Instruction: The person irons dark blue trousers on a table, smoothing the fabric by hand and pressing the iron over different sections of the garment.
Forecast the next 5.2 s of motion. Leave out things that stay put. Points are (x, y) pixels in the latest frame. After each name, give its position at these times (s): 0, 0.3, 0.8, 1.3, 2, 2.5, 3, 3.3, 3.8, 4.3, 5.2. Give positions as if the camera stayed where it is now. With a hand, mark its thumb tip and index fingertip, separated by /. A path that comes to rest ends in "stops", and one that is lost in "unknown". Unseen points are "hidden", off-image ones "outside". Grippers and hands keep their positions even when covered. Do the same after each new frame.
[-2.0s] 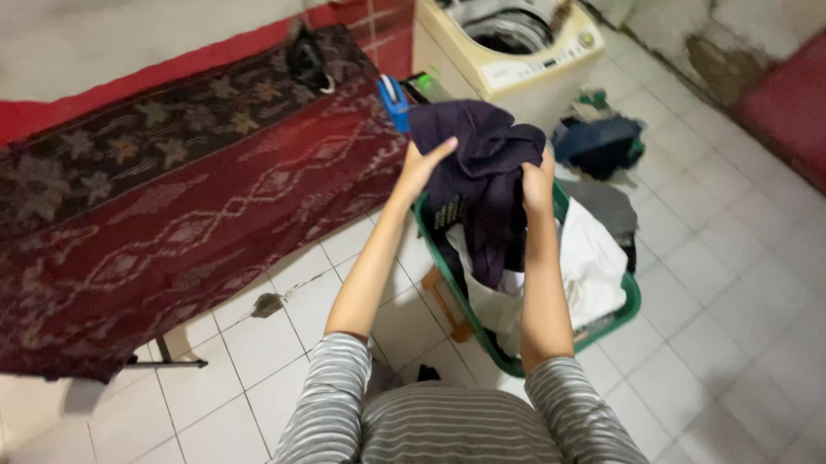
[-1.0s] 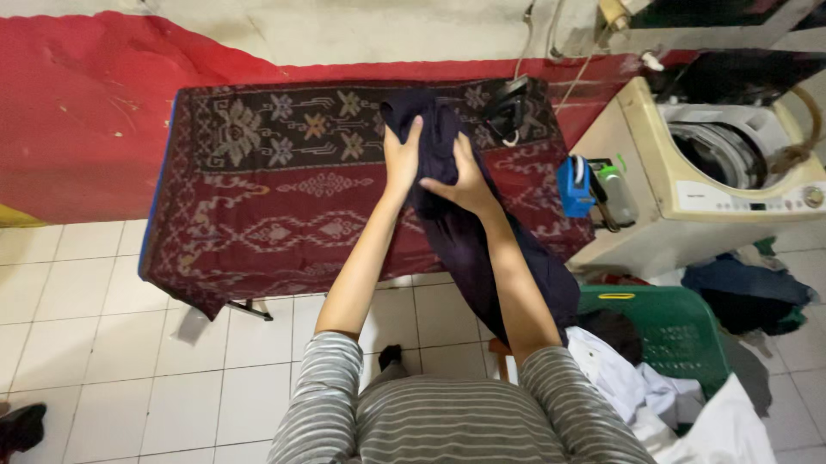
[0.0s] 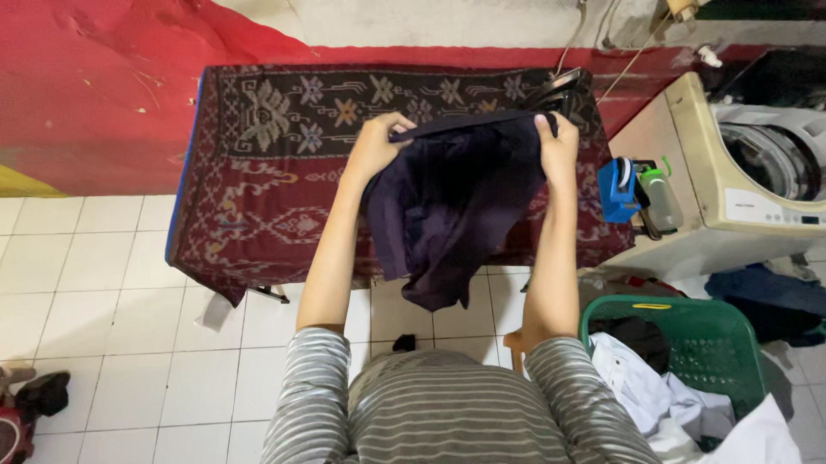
dark navy-purple garment: (449, 200) (454, 218) (456, 218) (460, 205) (446, 208) (448, 209) (444, 216) stops
black electric iron: (558, 97) (558, 97) (558, 97) (558, 97) (558, 97) (558, 97) (558, 97) (558, 97) (555, 105) (472, 138) (470, 139)
left hand: (409, 142)/(411, 127) (405, 146)/(409, 131) (360, 142)/(348, 153) (379, 127)/(367, 123) (375, 148)/(365, 149) (383, 156)/(371, 146) (412, 173)/(405, 153) (407, 174)/(400, 153) (406, 175)/(399, 154) (399, 173)/(396, 154) (393, 171)/(366, 164)
right hand: (536, 117)/(536, 118) (531, 157)/(536, 146) (561, 144)/(568, 140) (547, 134)/(560, 132) (506, 140)/(512, 141) (495, 150)/(508, 142) (469, 169)/(480, 148) (544, 154)/(558, 150) (559, 122)/(563, 122) (466, 153)/(483, 144) (459, 156)/(475, 148)

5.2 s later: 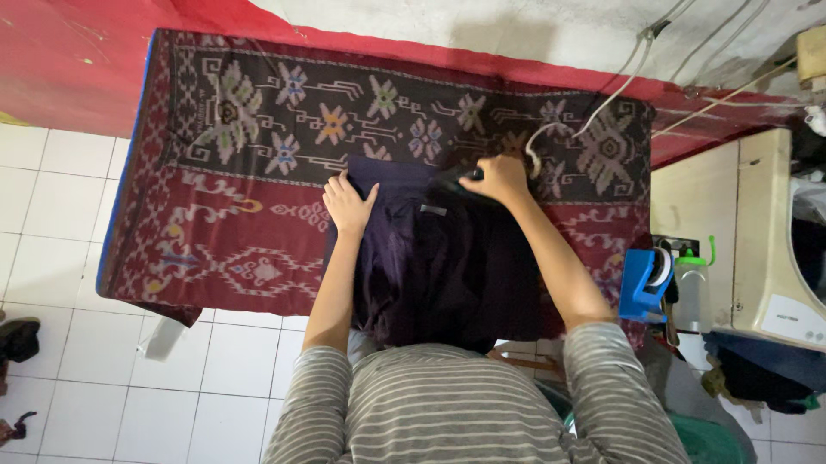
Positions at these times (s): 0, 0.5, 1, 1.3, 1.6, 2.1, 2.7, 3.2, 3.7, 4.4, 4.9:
black electric iron: (475, 184) (468, 185) (451, 182) (439, 181) (425, 189) (417, 188) (409, 189) (389, 177) (377, 156) (512, 182) (572, 184)
left hand: (377, 186)/(344, 172) (357, 179)/(346, 184) (353, 179)/(350, 180) (352, 179)/(349, 182) (352, 181)/(348, 182) (345, 186)/(341, 182) (335, 183)/(332, 180) (311, 191)/(310, 181) (308, 191)/(305, 180) (334, 182)/(332, 179) (359, 184)/(347, 177)
right hand: (461, 182)/(484, 173) (455, 184)/(476, 173) (439, 184)/(461, 174) (428, 178)/(452, 167) (415, 191)/(438, 183) (408, 187)/(429, 177) (402, 190)/(422, 178) (382, 178)/(402, 164) (363, 158)/(386, 146) (498, 168)/(523, 168) (555, 166)/(589, 151)

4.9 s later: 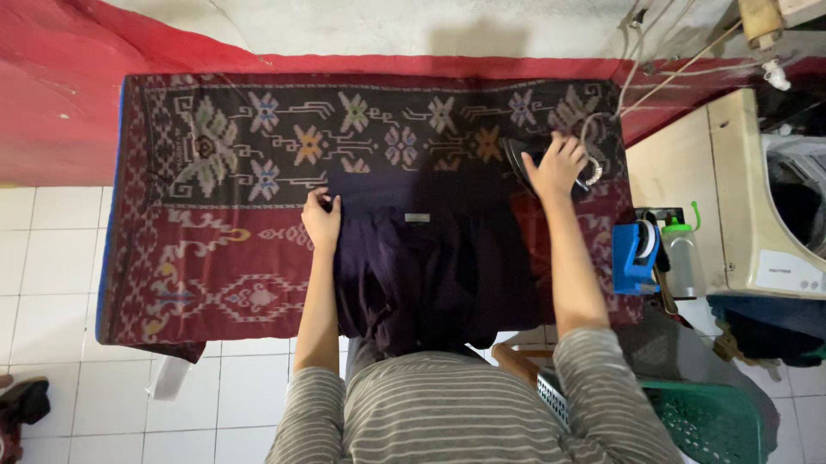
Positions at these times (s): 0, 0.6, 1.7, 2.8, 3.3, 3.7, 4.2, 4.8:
left hand: (339, 198)/(325, 192) (342, 206)/(337, 196) (333, 193)/(327, 190) (413, 201)/(410, 197) (410, 200)/(411, 191) (360, 212)/(348, 201) (331, 200)/(325, 200) (339, 198)/(329, 199)
right hand: (526, 156)/(556, 138) (496, 196)/(498, 183) (506, 184)/(509, 175) (436, 205)/(438, 194) (438, 205)/(444, 193) (480, 202)/(488, 191) (502, 186)/(512, 184) (510, 186)/(523, 176)

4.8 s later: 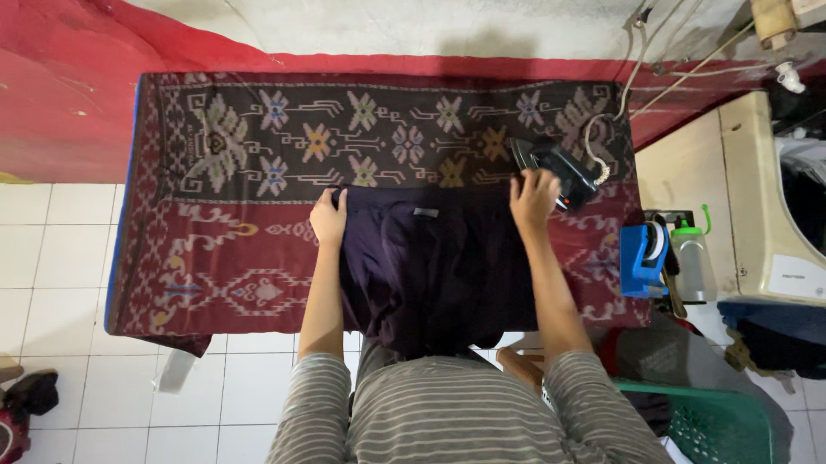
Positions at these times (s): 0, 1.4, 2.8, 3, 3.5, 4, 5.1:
black electric iron: (559, 173) (508, 197) (453, 193) (436, 193) (406, 192) (386, 189) (415, 187)
left hand: (344, 190)/(334, 191) (344, 186)/(344, 184) (343, 184)/(343, 187) (342, 183)/(342, 188) (337, 202)/(315, 187) (328, 211)/(300, 187) (324, 211)/(294, 190)
right hand: (514, 180)/(527, 170) (489, 193)/(511, 185) (440, 188)/(461, 176) (426, 189)/(448, 179) (395, 191)/(417, 179) (375, 189)/(394, 176) (403, 182)/(421, 168)

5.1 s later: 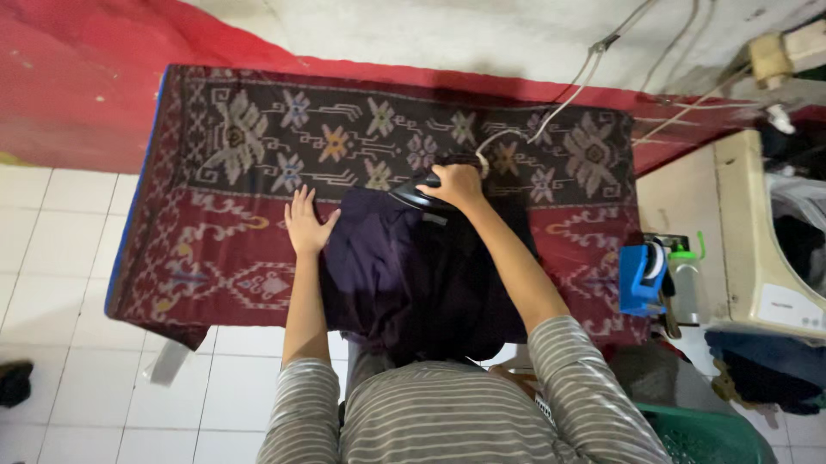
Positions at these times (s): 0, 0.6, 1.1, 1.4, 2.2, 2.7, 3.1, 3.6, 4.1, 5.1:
dark navy-purple garment: (426, 277) (426, 277) (426, 277) (426, 277) (426, 277) (426, 277) (427, 282) (441, 288) (440, 296) (445, 305)
black electric iron: (434, 192) (526, 208) (412, 190) (397, 192) (548, 182) (522, 145) (521, 153) stops
left hand: (339, 211)/(311, 189) (340, 212)/(311, 188) (310, 209)/(306, 195) (306, 209)/(301, 197) (339, 206)/(328, 200) (336, 205)/(326, 198) (342, 204)/(333, 210) (398, 239)/(390, 232) (404, 247)/(401, 235) (438, 238)/(442, 232)
right hand: (419, 188)/(438, 175) (510, 202)/(533, 196) (395, 187)/(415, 176) (381, 187)/(401, 176) (542, 166)/(556, 174) (552, 147)/(536, 149) (543, 172)/(536, 168) (395, 217)/(396, 209) (429, 257)/(431, 227) (480, 227)/(480, 212)

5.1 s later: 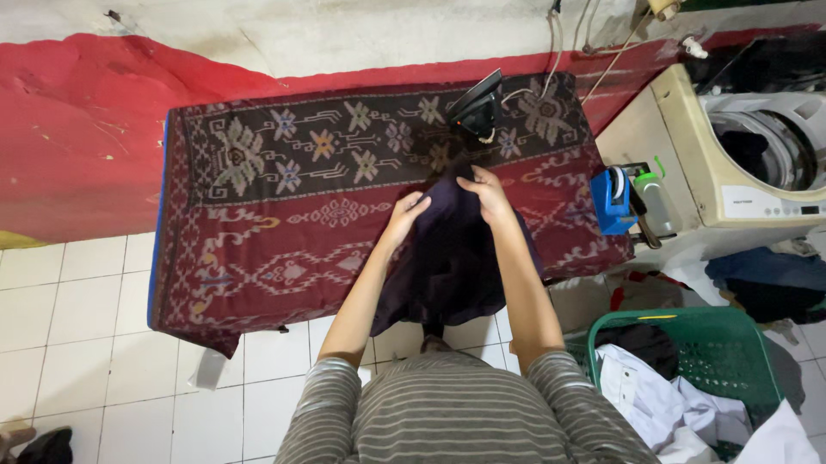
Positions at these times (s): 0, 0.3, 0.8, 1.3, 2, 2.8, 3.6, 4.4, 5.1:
dark navy-purple garment: (445, 251) (447, 248) (448, 254) (468, 235) (487, 228) (498, 233) (517, 210) (532, 208) (498, 204)
left hand: (428, 201)/(431, 197) (435, 169)/(433, 165) (456, 168)/(451, 161) (441, 158)/(438, 155) (447, 181)/(443, 172) (451, 204)/(453, 187) (423, 188)/(413, 170) (355, 180)/(350, 171) (337, 198)/(321, 208)
right hand: (460, 182)/(457, 170) (471, 174)/(468, 161) (455, 178)/(452, 161) (502, 146)/(507, 139) (549, 138)/(556, 136) (544, 156)/(546, 149) (637, 129)/(642, 121) (588, 149)/(591, 143) (506, 159)/(509, 157)

